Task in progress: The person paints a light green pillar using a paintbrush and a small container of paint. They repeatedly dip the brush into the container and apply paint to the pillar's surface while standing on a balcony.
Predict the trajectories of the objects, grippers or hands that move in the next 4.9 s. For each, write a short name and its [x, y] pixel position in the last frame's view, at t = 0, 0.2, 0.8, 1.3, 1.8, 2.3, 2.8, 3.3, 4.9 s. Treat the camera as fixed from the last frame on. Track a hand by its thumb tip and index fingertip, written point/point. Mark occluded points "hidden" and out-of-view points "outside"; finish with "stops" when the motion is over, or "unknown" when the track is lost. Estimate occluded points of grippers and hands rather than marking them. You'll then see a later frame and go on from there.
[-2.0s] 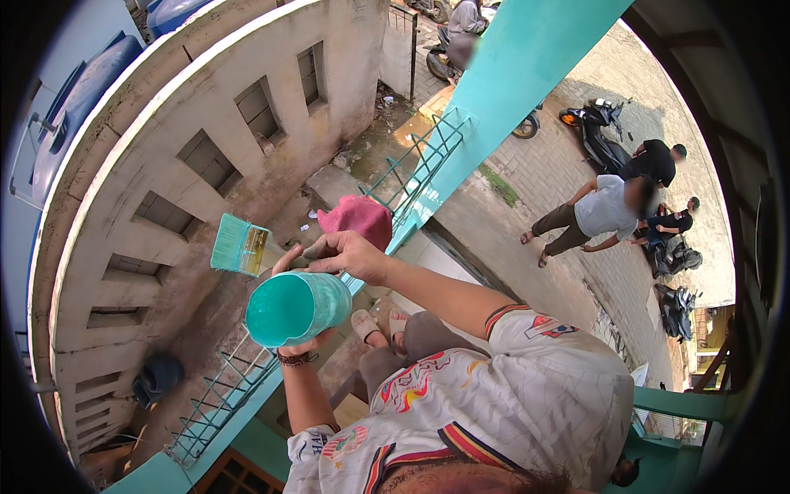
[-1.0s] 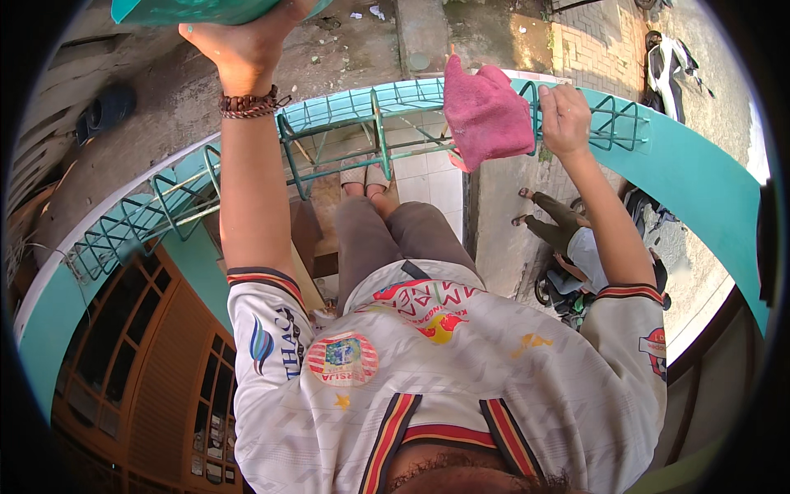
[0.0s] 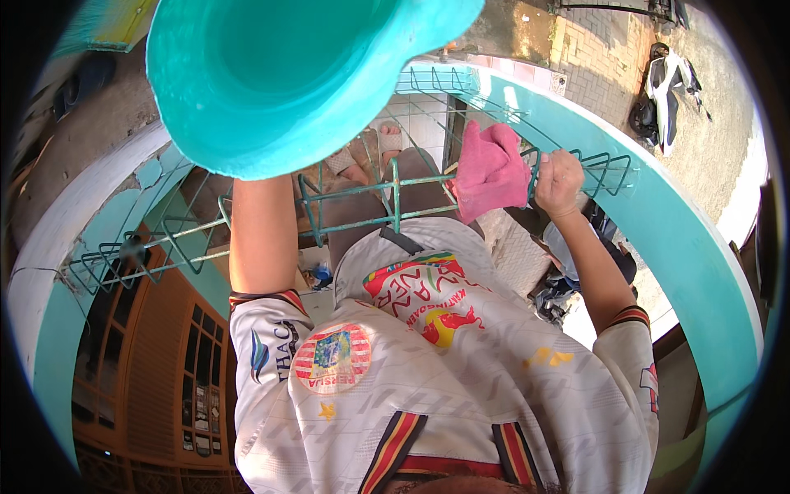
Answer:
turquoise plastic paint container: [294, 74] [260, 50] hidden hidden [249, 70] [390, 324] [421, 288] [400, 278] [360, 268]
wide paintbrush with turquoise bristles: [105, 25] [112, 34] hidden hidden [70, 176] [315, 369] [361, 306] [349, 300] [338, 275]
right hand: [544, 154]/[547, 169] [544, 153]/[547, 169] [549, 145]/[551, 158] [550, 135]/[550, 145] [503, 103]/[506, 95] [501, 94]/[508, 75] [536, 91]/[548, 69] [516, 98]/[523, 78] [423, 101]/[421, 79]

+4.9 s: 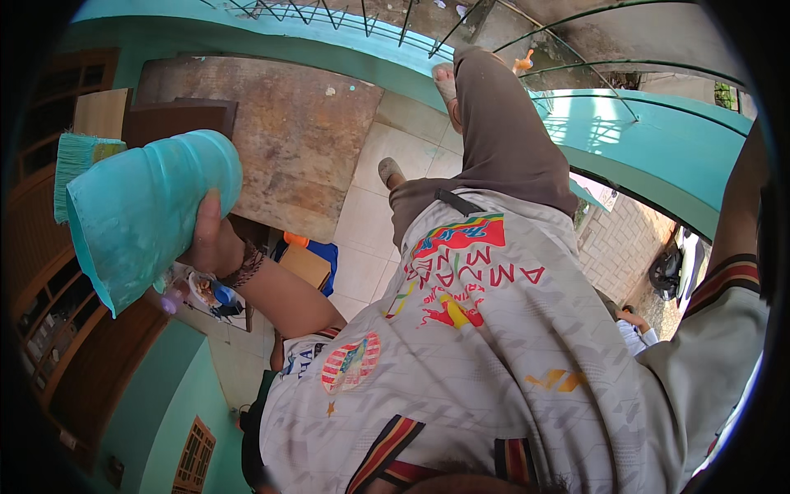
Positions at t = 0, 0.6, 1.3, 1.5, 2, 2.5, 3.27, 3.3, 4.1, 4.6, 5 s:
turquoise plastic paint container: [151, 212] [320, 252] [359, 319] [368, 326] [373, 324] [380, 329] [445, 298] [449, 298] [467, 270] [440, 295] hidden
wide paintbrush with turquoise bristles: [86, 167] [265, 236] [312, 311] [323, 318] [331, 312] [338, 309] [415, 299] [421, 297] [438, 241] [400, 280] hidden
large worn wooden table: [265, 142] [265, 142] [284, 141] [303, 149] [368, 181] [404, 210] [412, 166] [420, 164] [435, 175] [442, 205] [451, 184]
left hand: [200, 193]/[135, 181] [358, 247]/[332, 236] [384, 309]/[344, 311] [393, 314]/[350, 316] [401, 316]/[354, 312] [407, 319]/[369, 311] [491, 279]/[468, 261] [496, 279]/[474, 260] [487, 278]/[468, 264] [466, 295]/[449, 285] unknown
right hand: outside outside [338, 127]/[330, 127] [355, 137]/[349, 135] [430, 164]/[424, 162] [469, 182]/[461, 180] [474, 152]/[460, 144] [476, 152]/[462, 144] [492, 181]/[479, 174] [495, 175]/[481, 170] [499, 145]/[495, 145]

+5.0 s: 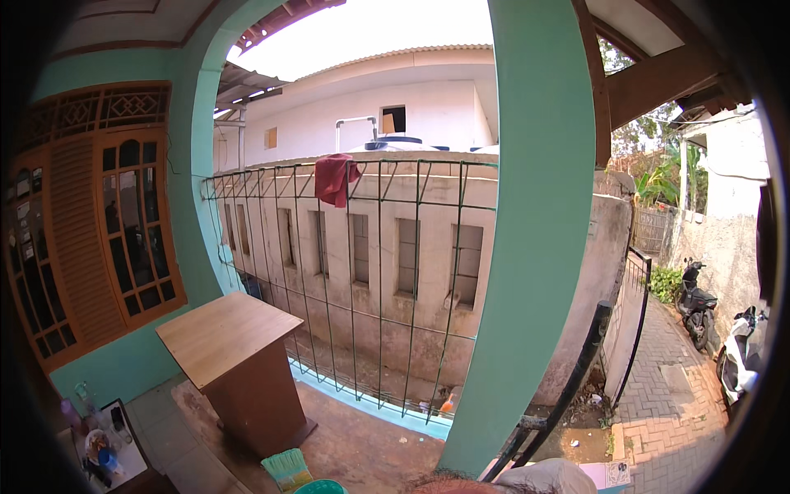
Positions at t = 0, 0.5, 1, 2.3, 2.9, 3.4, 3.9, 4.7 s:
turquoise plastic paint container: hidden hidden hidden outside [309, 487] [226, 342] [216, 296] [218, 296]
wide paintbrush with turquoise bristles: hidden hidden hidden [309, 485] [273, 433] hidden hidden hidden
right hand: [416, 470]/[414, 474] [385, 300]/[388, 293] [353, 258]/[364, 248] [357, 231]/[360, 233] unknown

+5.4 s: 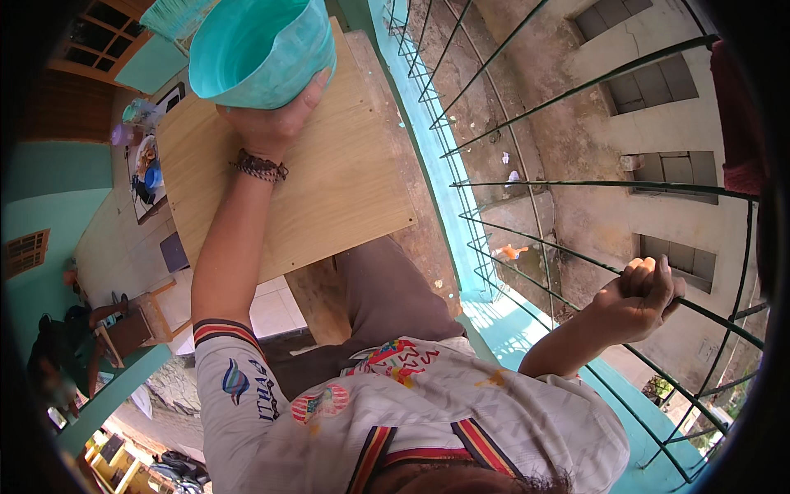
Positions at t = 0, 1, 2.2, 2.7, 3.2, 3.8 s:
turquoise plastic paint container: [263, 49] [198, 68] hidden hidden hidden hidden
wide paintbrush with turquoise bristles: [176, 17] outside hidden hidden hidden hidden
left hand: [325, 78]/[265, 35] [265, 92]/outside unknown
right hand: [661, 263]/[656, 293] [607, 244]/[618, 260] unknown

